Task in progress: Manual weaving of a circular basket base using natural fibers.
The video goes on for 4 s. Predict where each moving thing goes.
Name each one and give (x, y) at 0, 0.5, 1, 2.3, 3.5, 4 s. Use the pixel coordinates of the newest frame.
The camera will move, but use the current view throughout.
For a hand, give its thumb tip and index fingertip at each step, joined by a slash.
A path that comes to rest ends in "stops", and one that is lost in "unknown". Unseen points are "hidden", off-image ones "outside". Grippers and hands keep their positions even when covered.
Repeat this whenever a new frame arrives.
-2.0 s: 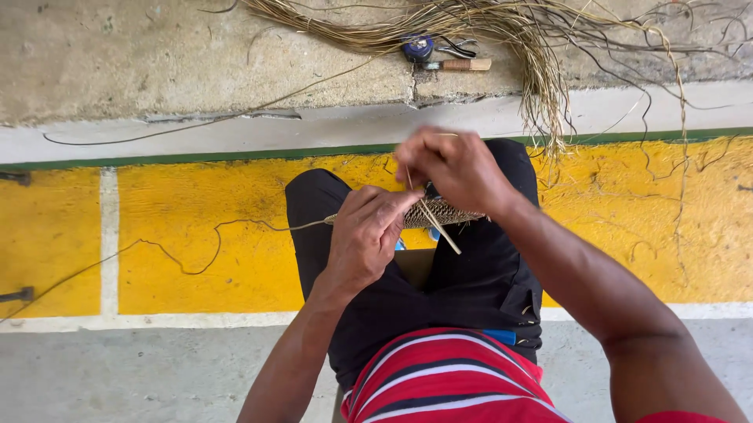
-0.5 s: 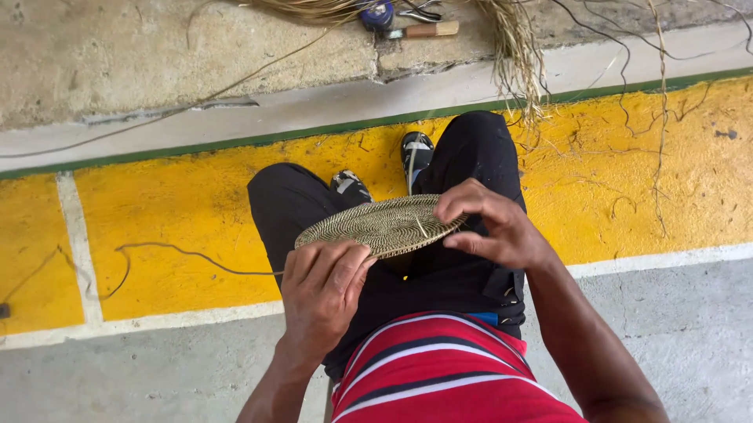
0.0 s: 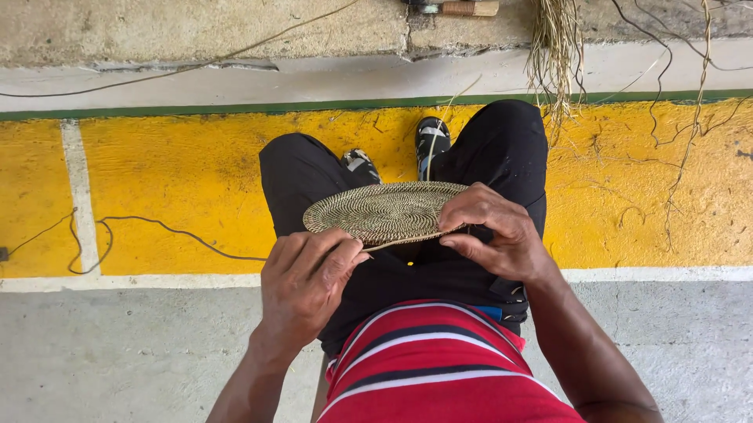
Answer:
round woven basket base: (388, 214) (395, 208) (395, 212) (390, 211) (399, 210) (393, 186)
pale weaving fiber strand: (433, 143) (469, 143) (472, 139) (463, 149) (452, 141) (425, 104)
left hand: (367, 261)/(362, 243) (378, 268)/(393, 246) (378, 259)/(357, 245) (402, 240)/(371, 232) (404, 251)/(393, 231) (392, 164)/(424, 145)
right hand: (442, 246)/(444, 231) (432, 236)/(442, 225) (433, 242)/(428, 228) (440, 238)/(426, 225) (453, 234)/(459, 216) (442, 163)/(446, 150)

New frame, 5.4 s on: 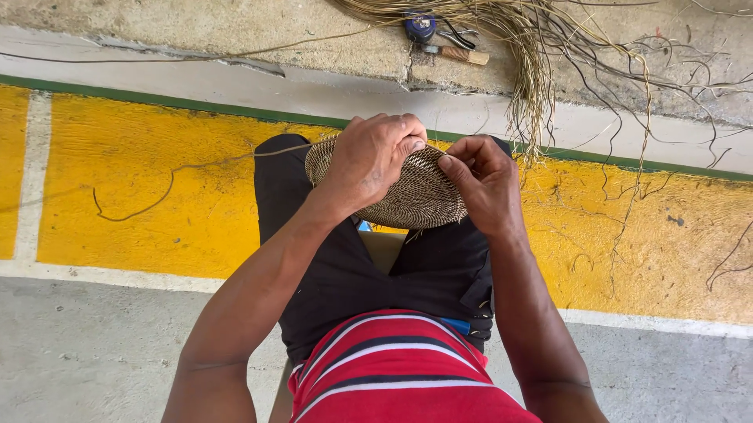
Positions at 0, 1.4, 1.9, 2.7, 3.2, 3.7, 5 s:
pale weaving fiber strand: (439, 127) (472, 84) (468, 88) (462, 94) (456, 108) (499, 182) (446, 185)
left hand: (423, 142)/(419, 143) (409, 146)/(437, 140) (415, 139)/(417, 130) (404, 136)/(408, 137) (402, 137)/(409, 136) (423, 151)/(413, 148) (415, 182)/(421, 172)
right hand: (442, 161)/(452, 153) (637, 174)/(631, 164) (697, 97)/(655, 91) (452, 167)/(457, 164) (444, 166)/(451, 164) (438, 166)/(443, 161) (456, 108)/(449, 100)

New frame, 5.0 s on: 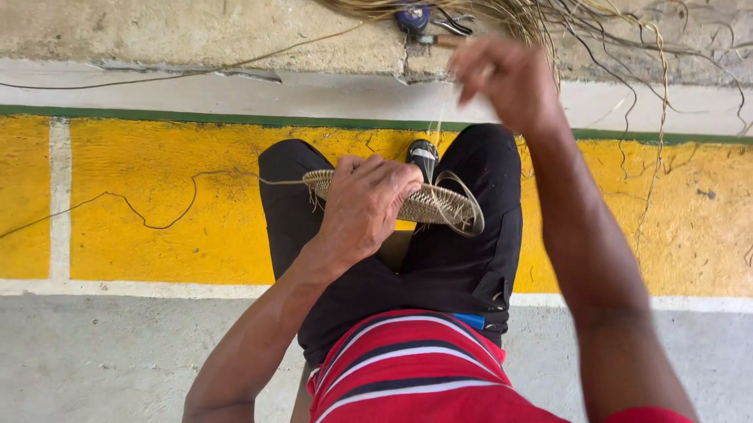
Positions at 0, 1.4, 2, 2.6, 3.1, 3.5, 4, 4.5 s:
pale weaving fiber strand: (447, 188) (462, 47) (473, 186) (515, 171) (445, 103) (503, 170) (424, 121) hidden
left hand: (413, 190)/(418, 180) (401, 168)/(428, 145) (403, 166)/(427, 144) (403, 174)/(428, 151) (403, 182)/(435, 172) (411, 181)/(434, 169) (410, 178)/(431, 171) (406, 172)/(422, 163)
right hand: (450, 109)/(443, 101) (496, 133)/(510, 118) (429, 179)/(431, 173) (441, 175)/(440, 163) (464, 63)/(455, 75) (436, 142)/(428, 138) outside unknown

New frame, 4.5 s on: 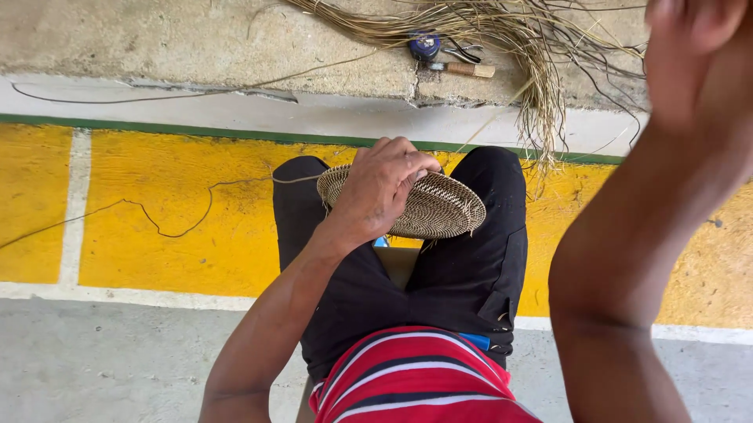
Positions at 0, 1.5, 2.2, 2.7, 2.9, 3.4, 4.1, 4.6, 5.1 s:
pale weaving fiber strand: hidden (441, 229) (436, 133) (464, 110) (447, 105) (493, 121) (475, 177) (465, 167) (423, 241)
left hand: (421, 177)/(436, 169) (416, 187)/(437, 179) (422, 177)/(436, 174) (414, 168)/(423, 157) (412, 171)/(427, 162) (413, 173)/(426, 163) (414, 180)/(430, 167) (413, 185)/(430, 168) (415, 193)/(431, 182)

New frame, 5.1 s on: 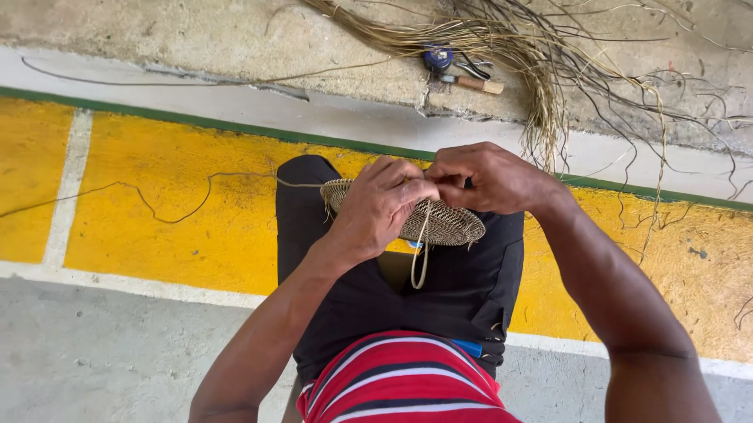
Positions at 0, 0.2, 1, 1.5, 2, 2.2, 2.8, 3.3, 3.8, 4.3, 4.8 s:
pale weaving fiber strand: (421, 249) (450, 143) (428, 127) (461, 89) (484, 141) (490, 137) (494, 165) (439, 243) (437, 248) (444, 240) (431, 250)
left hand: (417, 201)/(434, 191) (422, 204)/(437, 195) (420, 193)/(429, 185) (416, 187)/(430, 174) (415, 183)/(430, 170) (416, 186)/(433, 171) (418, 194)/(435, 172) (420, 204)/(435, 193) (417, 208)/(432, 199) (414, 209)/(428, 195) (413, 208)/(428, 185)
right hand: (436, 194)/(429, 183) (468, 117)/(463, 116) (447, 21)/(452, 49) (459, 189)/(472, 178) (436, 197)/(441, 189) (439, 189)/(447, 184) (436, 200)/(439, 189) (438, 191)/(428, 188) (433, 197)/(423, 185) (433, 193)/(422, 184) (426, 205)/(422, 198)

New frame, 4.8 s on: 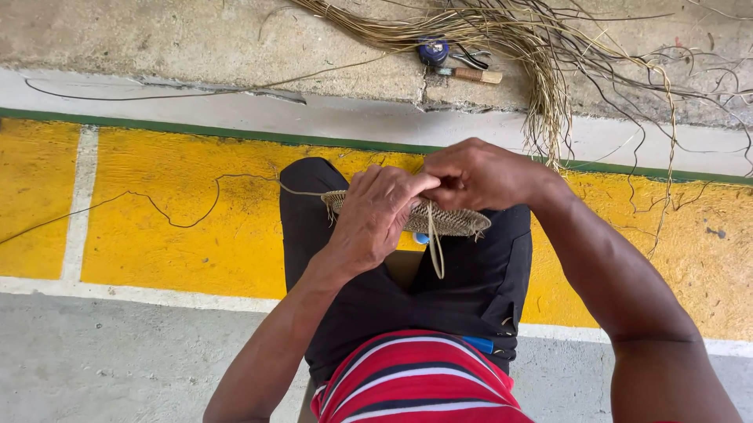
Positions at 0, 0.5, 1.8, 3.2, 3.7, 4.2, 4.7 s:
round woven basket base: (407, 214) (404, 213) (388, 240) stops
pale weaving fiber strand: (435, 242) (441, 220) (490, 315) (423, 220) (425, 224) (429, 225) (430, 228)
small knife with wooden handle: (471, 74) (471, 74) (461, 80) (435, 214) (437, 216) (445, 208) (449, 211)
left hand: (416, 201)/(430, 177) (415, 199)/(431, 178) (434, 299)/(443, 273) (409, 222)/(423, 244) (411, 229)/(422, 252) (410, 236)/(420, 259) (411, 239)/(419, 261)
right hand: (430, 197)/(425, 190) (450, 211)/(441, 197) (465, 83)/(460, 69) (438, 221)/(430, 201) (440, 221)/(437, 201) (445, 217)/(446, 198) (452, 218)/(450, 203)

